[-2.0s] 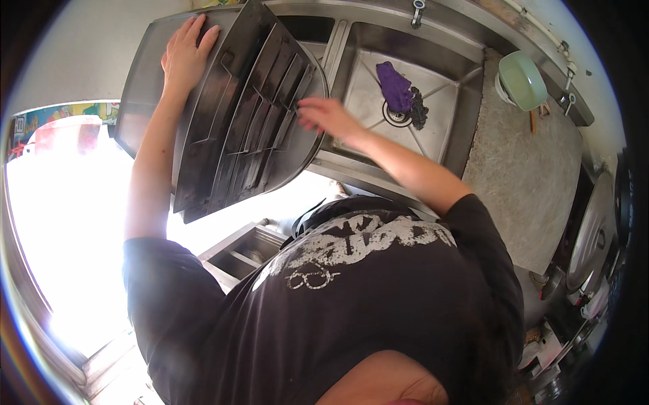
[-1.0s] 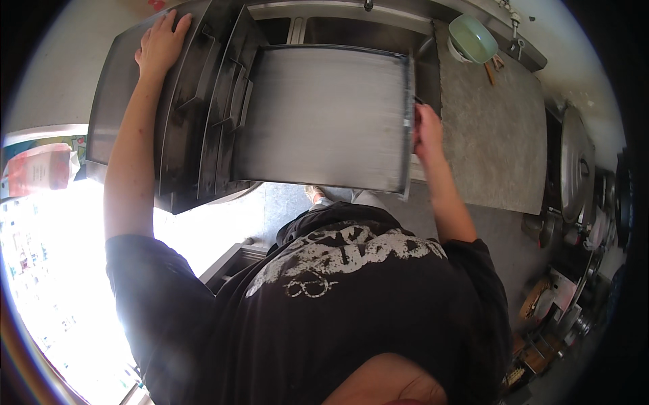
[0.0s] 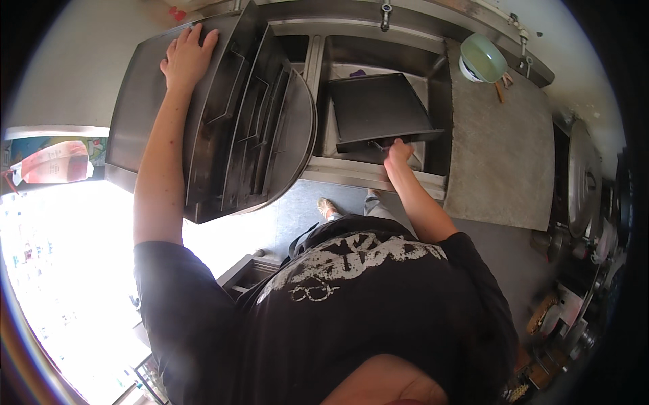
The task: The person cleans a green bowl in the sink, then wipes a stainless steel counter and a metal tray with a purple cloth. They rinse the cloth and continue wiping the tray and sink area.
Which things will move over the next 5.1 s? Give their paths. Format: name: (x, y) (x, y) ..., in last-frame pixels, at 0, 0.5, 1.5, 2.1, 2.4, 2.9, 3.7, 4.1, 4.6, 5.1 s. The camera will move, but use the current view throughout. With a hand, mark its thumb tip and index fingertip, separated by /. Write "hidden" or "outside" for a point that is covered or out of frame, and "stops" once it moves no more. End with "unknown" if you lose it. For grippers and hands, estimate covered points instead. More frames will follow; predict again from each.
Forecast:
stainless steel steamer cabinet: (203, 116) (204, 117) (191, 119) (211, 112) (211, 110) (219, 114) (222, 105) stops
square metal drawer tray: (380, 109) (377, 108) (377, 108) (377, 108) (377, 108) (377, 108) (392, 87) (395, 64) (426, 99) (428, 85)
square metal drawer tray: (253, 111) (253, 111) (348, 129) (411, 117) (382, 106) (374, 103) (380, 75) (366, 64) (377, 91) (385, 97)
purple cloth: (358, 74) (358, 74) (358, 74) (358, 74) (358, 74) (358, 74) (358, 74) (368, 85) (419, 55) (387, 28)
left hand: (215, 35)/(196, 25) (215, 36)/(196, 27) (216, 31)/(198, 21) (212, 32)/(195, 22) (206, 37)/(192, 28) (190, 48)/(181, 24) (385, 94)/(401, 91) (378, 96)/(383, 94) (402, 118)/(404, 118) (379, 78)/(384, 76)
right hand: (396, 138)/(402, 136) (369, 123)/(366, 115) (455, 126)/(452, 134) (432, 136)/(436, 136) (381, 121)/(387, 124) (394, 123)/(397, 120) (390, 104)/(384, 100) (358, 101)/(356, 97) (421, 57)/(416, 49) (375, 35)/(387, 16)

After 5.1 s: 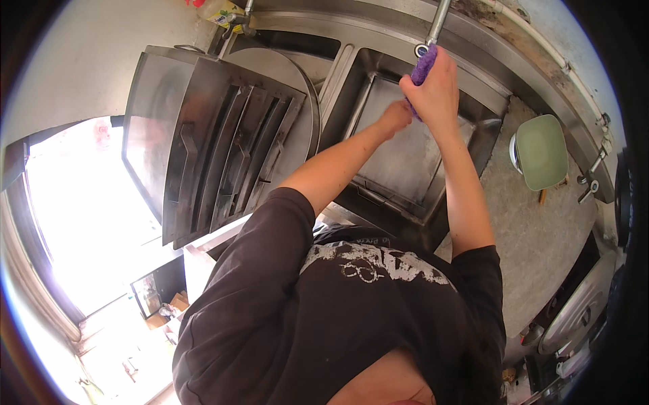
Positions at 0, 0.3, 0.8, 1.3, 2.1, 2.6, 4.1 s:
purple cloth: (422, 71) (436, 71) (408, 82) (409, 83) (404, 88) (426, 95) (410, 95)
left hand: (413, 111)/(421, 109) (416, 60)/(431, 61) (399, 60)/(402, 66) (404, 62)/(402, 65) (387, 70)/(404, 80) (422, 71)/(429, 71) (406, 74)/(417, 83)
right hand: (406, 74)/(434, 48) (431, 81)/(434, 54) (418, 83)/(417, 71) (420, 87)/(424, 71) (414, 63)/(407, 63) (423, 111)/(429, 103) (413, 67)/(408, 62)

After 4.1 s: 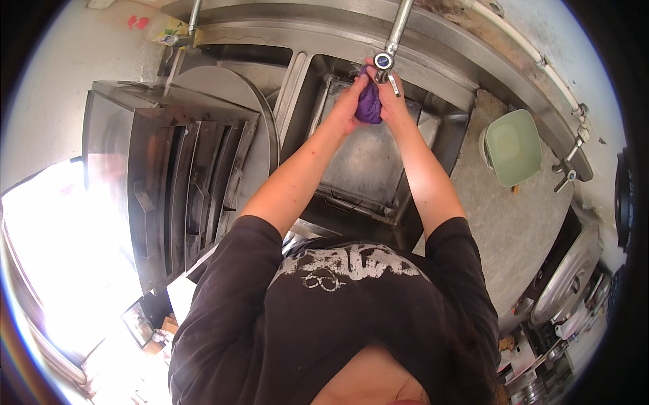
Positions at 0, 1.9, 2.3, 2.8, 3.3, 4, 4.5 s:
purple cloth: (369, 99) (363, 148) (358, 209) (264, 220) (197, 165) (208, 60) (234, 104)
left hand: (364, 78)/(376, 85) (347, 127)/(351, 127) (275, 175)/(299, 134) (132, 198)/(114, 163) (160, 81)/(164, 60) (162, 78)/(164, 58) (164, 96)/(162, 72)
right hand: (371, 69)/(366, 63) (380, 129)/(377, 115) (409, 223)/(400, 195) (259, 222)/(253, 185) (179, 172)/(173, 158) (204, 30)/(208, 26) (223, 112)/(236, 105)

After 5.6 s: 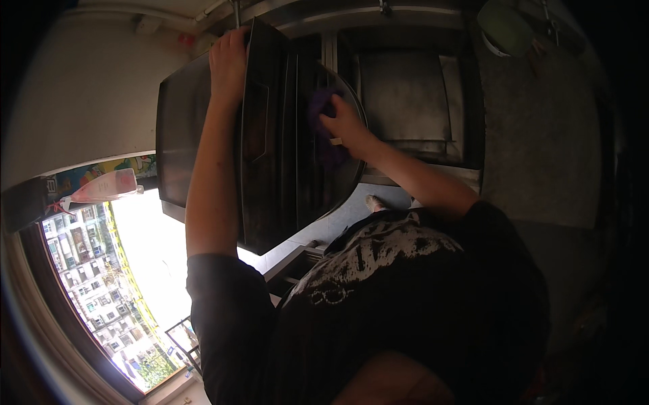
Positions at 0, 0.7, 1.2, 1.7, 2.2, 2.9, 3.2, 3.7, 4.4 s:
stainless steel steamer cabinet: (253, 137) (251, 139) (251, 138) (251, 138) (253, 143) (251, 142) (252, 143) (255, 136) (261, 151)
purple cloth: (324, 119) (295, 50) (282, 50) (334, 86) (309, 89) (323, 77) (321, 58) (331, 73) (360, 118)
left hand: (255, 42)/(248, 28) (255, 46)/(245, 31) (250, 48)/(242, 33) (249, 42)/(242, 32) (249, 44)/(243, 34) (241, 49)/(234, 40) (241, 50)/(234, 38) (241, 35)/(238, 28) (252, 23)/(246, 17)
right hand: (318, 117)/(315, 104) (301, 63)/(294, 39) (285, 68)/(287, 50) (331, 92)/(327, 73) (305, 99)/(310, 87) (312, 89)/(324, 76) (320, 58)/(328, 53) (330, 91)/(326, 81) (356, 148)/(349, 145)

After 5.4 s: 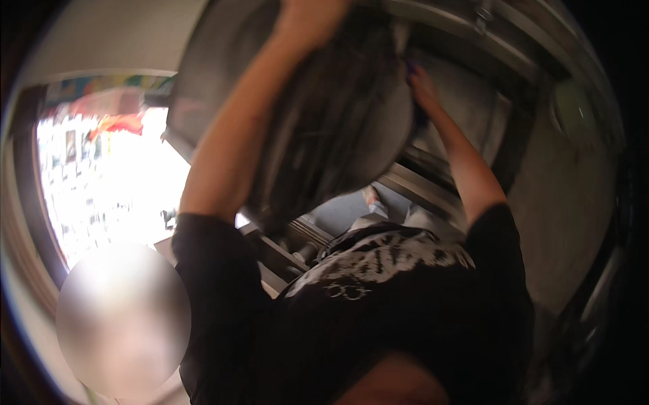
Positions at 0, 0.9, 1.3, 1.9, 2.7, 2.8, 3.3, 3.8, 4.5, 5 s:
stainless steel steamer cabinet: (294, 111) (297, 108) (309, 114) (325, 108) (365, 90) (382, 80) (328, 106) (304, 116) (377, 81) (347, 76)
purple cloth: (414, 81) hidden hidden (415, 58) (418, 121) (417, 122) (390, 68) (407, 148) (405, 92) (406, 112)
left hand: outside outside outside outside (379, 28)/(375, 14) (403, 61)/(393, 36) (259, 28)/(238, 17) (245, 1)/(245, 8) (381, 65)/(375, 48) (335, 18)/outside
right hand: (411, 77)/(410, 67) (418, 72)/(414, 56) (422, 128)/(410, 110) (407, 43)/(405, 35) (432, 114)/(421, 100) (425, 112)/(411, 96) (388, 46)/(386, 44) (419, 133)/(421, 126) (385, 70)/(378, 57) (391, 104)/(388, 92)

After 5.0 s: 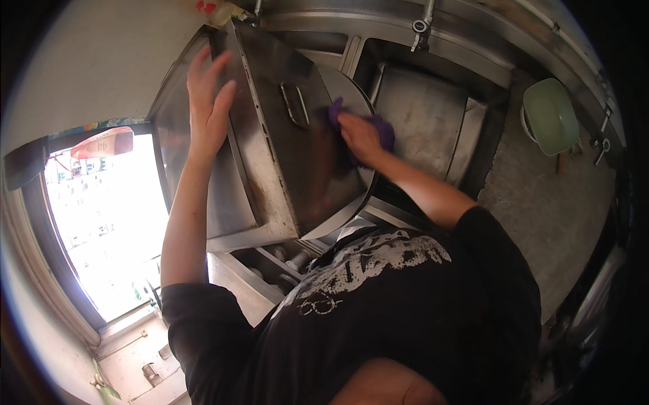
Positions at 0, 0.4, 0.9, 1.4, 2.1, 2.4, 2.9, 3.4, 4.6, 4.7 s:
stainless steel steamer cabinet: (262, 137) (261, 152) (231, 170) (194, 199) (192, 181) (193, 194) (186, 204) (191, 207) (248, 134) (245, 140)
purple cloth: (363, 132) (274, 41) (355, 64) (229, 109) (189, 183) (208, 107) (218, 158) (252, 91) (308, 148) (286, 120)
left hand: (242, 87)/(227, 59) (279, 118)/(244, 66) (299, 108)/(257, 63) (259, 248)/(229, 229) (242, 225)/(228, 219) (238, 226)/(224, 224) (225, 222)/(192, 220) (221, 225)/(202, 217) (266, 45)/(228, 13) (261, 57)/(224, 23)
right hand: (341, 130)/(338, 118) (295, 55)/(288, 36) (352, 41)/(337, 33) (185, 81)/(181, 63) (183, 184)/(172, 176) (202, 101)/(194, 94) (223, 160)/(202, 152) (229, 88)/(217, 72) (312, 136)/(313, 115) (290, 119)/(288, 95)

